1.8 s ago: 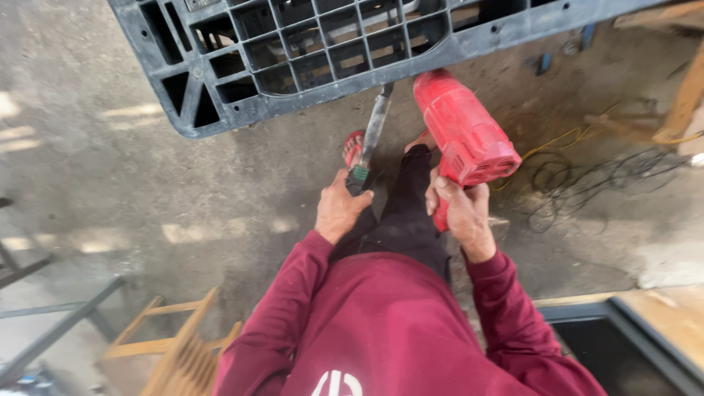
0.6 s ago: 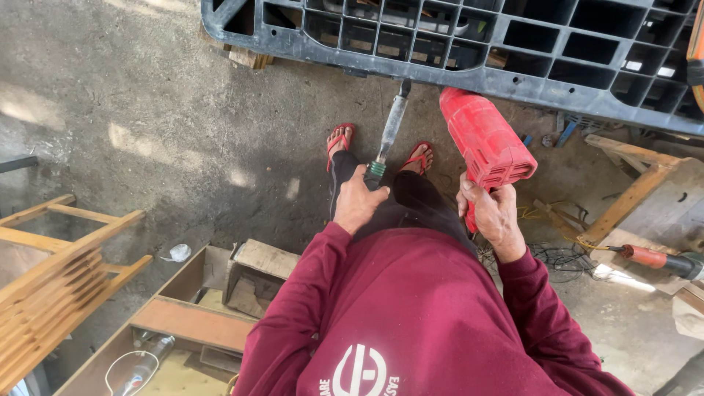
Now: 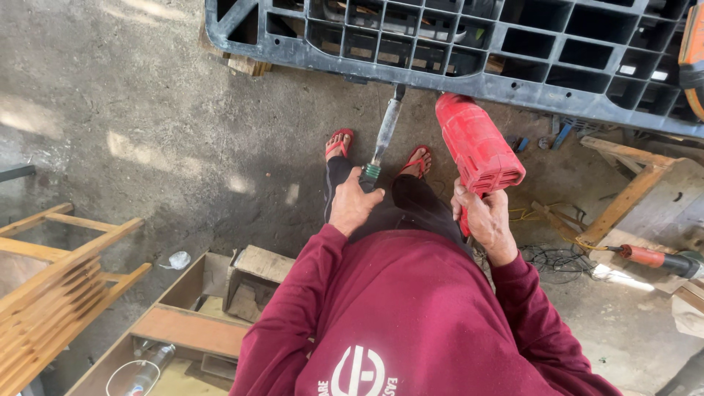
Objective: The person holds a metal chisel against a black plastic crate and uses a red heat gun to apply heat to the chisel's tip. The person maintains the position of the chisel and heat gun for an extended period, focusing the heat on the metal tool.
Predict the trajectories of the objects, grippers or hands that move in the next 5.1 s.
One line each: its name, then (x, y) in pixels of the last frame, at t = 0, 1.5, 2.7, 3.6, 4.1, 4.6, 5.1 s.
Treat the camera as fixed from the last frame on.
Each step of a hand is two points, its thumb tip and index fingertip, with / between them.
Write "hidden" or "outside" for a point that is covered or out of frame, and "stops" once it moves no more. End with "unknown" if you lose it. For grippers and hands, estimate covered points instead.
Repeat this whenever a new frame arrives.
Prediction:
red heat gun: (477, 145) (454, 146) (442, 146) (455, 150) (472, 158) (472, 153) (459, 152)
right hand: (459, 186)/(458, 184) (437, 192)/(436, 185) (429, 192)/(429, 198) (436, 195)/(436, 199) (447, 197)/(447, 194) (451, 194)/(451, 185) (453, 197)/(452, 201)

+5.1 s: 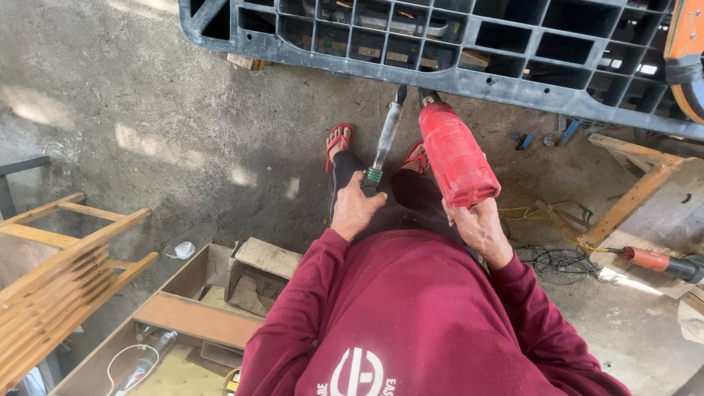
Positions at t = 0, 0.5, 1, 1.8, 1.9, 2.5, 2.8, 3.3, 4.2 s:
metal chisel with green and black handle: (386, 141) (381, 139) (378, 139) (374, 133) (373, 134) (377, 134) (379, 134) (384, 135) (390, 137)
red heat gun: (456, 154) (446, 143) (442, 134) (438, 144) (442, 148) (444, 153) (444, 157) (464, 160) (466, 166)
left hand: (384, 195)/(364, 174) (385, 196)/(364, 178) (388, 197)/(366, 179) (371, 186)/(354, 168) (369, 184)/(352, 164) (365, 183)/(352, 161) (365, 184)/(352, 161) (366, 185)/(355, 163) (370, 188)/(357, 165)
right hand: (449, 200)/(448, 203) (441, 190)/(440, 188) (443, 179)/(443, 183) (431, 187)/(430, 189) (430, 190)/(429, 190) (424, 196)/(425, 196) (423, 200)/(423, 200) (434, 198)/(435, 199) (436, 202)/(437, 203)

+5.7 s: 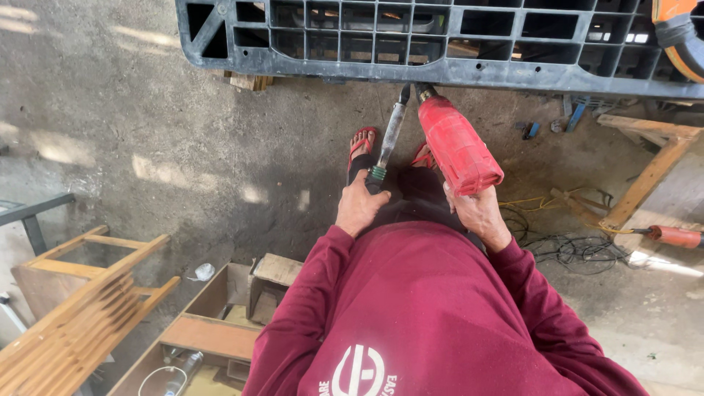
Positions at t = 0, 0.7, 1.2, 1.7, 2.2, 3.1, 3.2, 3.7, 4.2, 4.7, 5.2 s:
right hand: (447, 186)/(448, 179) (449, 181)/(449, 173) (448, 182)/(448, 174) (446, 181)/(446, 175) (446, 181)/(446, 174) (445, 181)/(448, 174) (446, 185)/(450, 176) (445, 182)/(449, 169) (444, 180)/(448, 165) (436, 192)/(444, 180) (434, 195)/(442, 186)

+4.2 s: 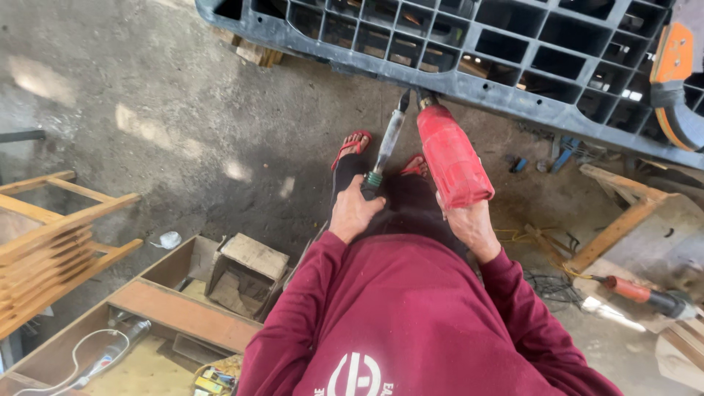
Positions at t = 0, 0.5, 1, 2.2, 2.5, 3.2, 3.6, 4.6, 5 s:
red heat gun: (453, 155) (452, 166) (452, 171) (442, 180) (436, 179) (438, 182) stops
right hand: (441, 191)/(447, 177) (432, 201)/(442, 191) (430, 205)/(439, 197) (416, 211)/(426, 199) (411, 212)/(418, 205) (410, 213)/(423, 199) (411, 214)/(424, 201) (412, 213)/(421, 201) (410, 217)/(420, 205)

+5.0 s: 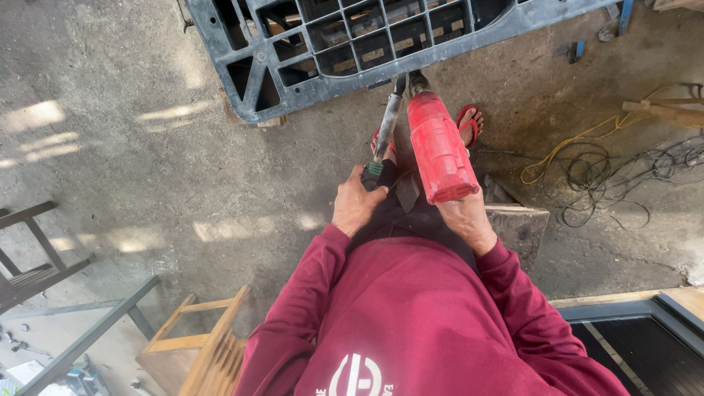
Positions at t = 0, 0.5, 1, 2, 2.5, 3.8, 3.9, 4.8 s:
red heat gun: (440, 146) (442, 142) (441, 142) (445, 140) (449, 137) (455, 126) (454, 128) (450, 115)
right hand: (432, 190)/(436, 173) (432, 187)/(437, 168) (434, 185)/(435, 170) (435, 182)/(441, 161) (438, 181)/(442, 165) (439, 169)/(440, 160) (439, 170)/(441, 158) (440, 156)/(442, 152)

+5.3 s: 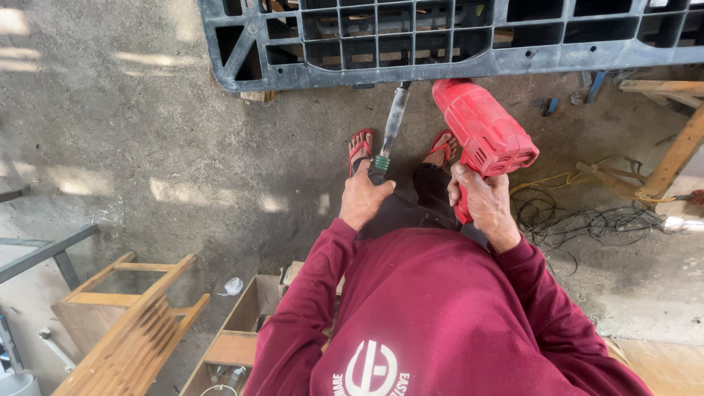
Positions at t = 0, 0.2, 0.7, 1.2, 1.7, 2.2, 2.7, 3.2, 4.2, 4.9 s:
red heat gun: (483, 131) (480, 133) (487, 133) (495, 131) (489, 132) (483, 132) (473, 130) (467, 131) (457, 136) (449, 141)
right hand: (460, 168)/(459, 169) (458, 167)/(458, 169) (461, 170)/(461, 172) (465, 169)/(464, 172) (462, 170)/(462, 170) (457, 170)/(457, 172) (450, 170)/(451, 172) (446, 173)/(448, 174) (442, 178)/(442, 173) (437, 184)/(439, 184)

